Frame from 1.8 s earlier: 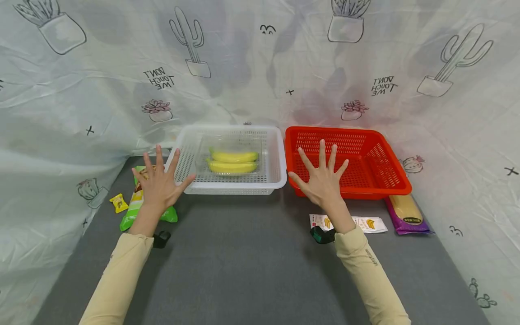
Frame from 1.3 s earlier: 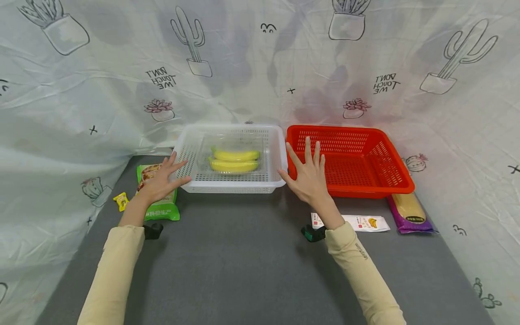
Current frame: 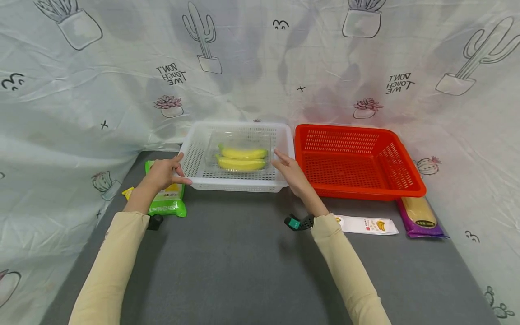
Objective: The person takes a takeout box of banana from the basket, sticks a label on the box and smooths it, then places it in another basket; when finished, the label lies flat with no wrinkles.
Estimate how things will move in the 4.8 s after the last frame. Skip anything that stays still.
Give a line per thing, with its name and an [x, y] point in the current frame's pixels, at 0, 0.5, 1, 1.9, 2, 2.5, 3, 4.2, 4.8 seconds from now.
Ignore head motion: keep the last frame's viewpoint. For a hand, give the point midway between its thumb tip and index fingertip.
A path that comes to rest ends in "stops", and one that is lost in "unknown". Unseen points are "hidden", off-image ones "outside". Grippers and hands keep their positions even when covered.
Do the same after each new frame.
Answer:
right hand: [271, 154] [265, 155] [260, 154] [252, 161] [252, 163] [252, 164] [252, 164] [260, 160] [261, 160]

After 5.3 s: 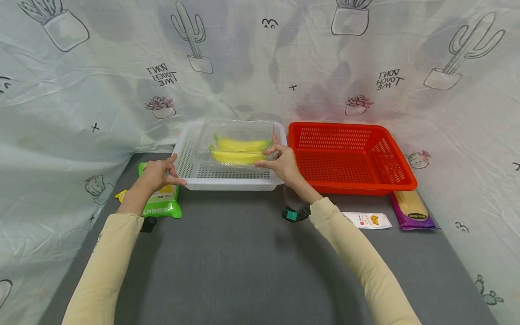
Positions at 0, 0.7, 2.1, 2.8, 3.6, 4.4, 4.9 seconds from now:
clear plastic box of bananas: [238, 145] [240, 146] [246, 164] [248, 179] [250, 209] [248, 224] [237, 222]
right hand: [257, 160] [262, 162] [273, 180] [281, 197] [287, 230] [277, 249] [264, 245]

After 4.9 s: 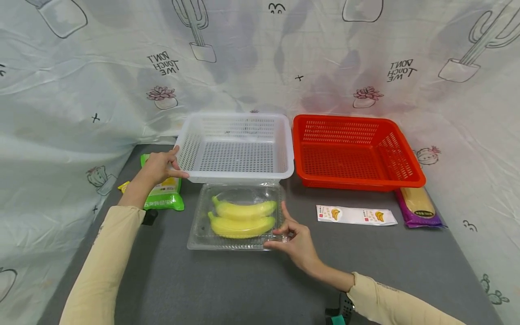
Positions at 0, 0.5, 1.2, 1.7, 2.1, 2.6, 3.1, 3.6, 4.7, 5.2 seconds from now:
clear plastic box of bananas: [240, 218] [227, 217] [230, 214] stops
left hand: [178, 176] [178, 176] [178, 176] [178, 176] [185, 170] [249, 206] [321, 225] [322, 213] stops
right hand: [267, 242] [251, 240] [254, 238] [255, 237] [257, 236] [287, 220] [339, 206] [348, 210] [341, 210] [341, 210]

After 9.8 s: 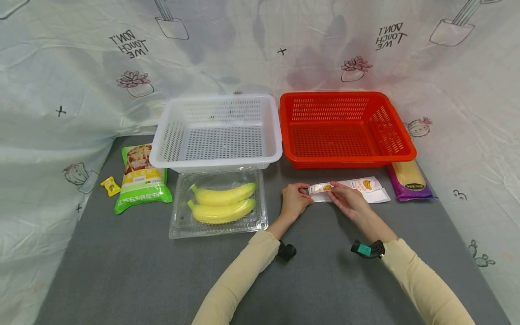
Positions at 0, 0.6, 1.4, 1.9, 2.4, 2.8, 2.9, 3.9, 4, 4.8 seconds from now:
white banana sticker label: [321, 189] [322, 188] [331, 183] [335, 180] [333, 179] [328, 180] [326, 179] [300, 177] [296, 177] [269, 180]
left hand: [310, 196] [310, 195] [312, 196] [293, 188] [224, 189] [179, 206] [177, 211] [181, 225] stops
right hand: [330, 185] [331, 185] [340, 183] [345, 179] [344, 180] [339, 179] [337, 179] [310, 177] [306, 177] [278, 179]

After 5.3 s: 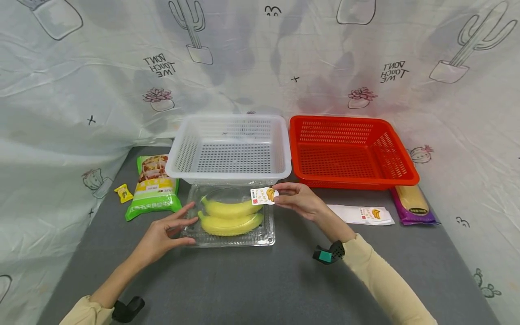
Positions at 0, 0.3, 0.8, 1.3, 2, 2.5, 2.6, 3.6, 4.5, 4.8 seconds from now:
white banana sticker label: [264, 196] [256, 197] [250, 198] [245, 201] [239, 203] [234, 205] [233, 206] stops
right hand: [272, 195] [264, 196] [257, 194] [249, 194] [238, 195] [231, 199] [230, 198] [227, 202] [226, 200] [224, 211]

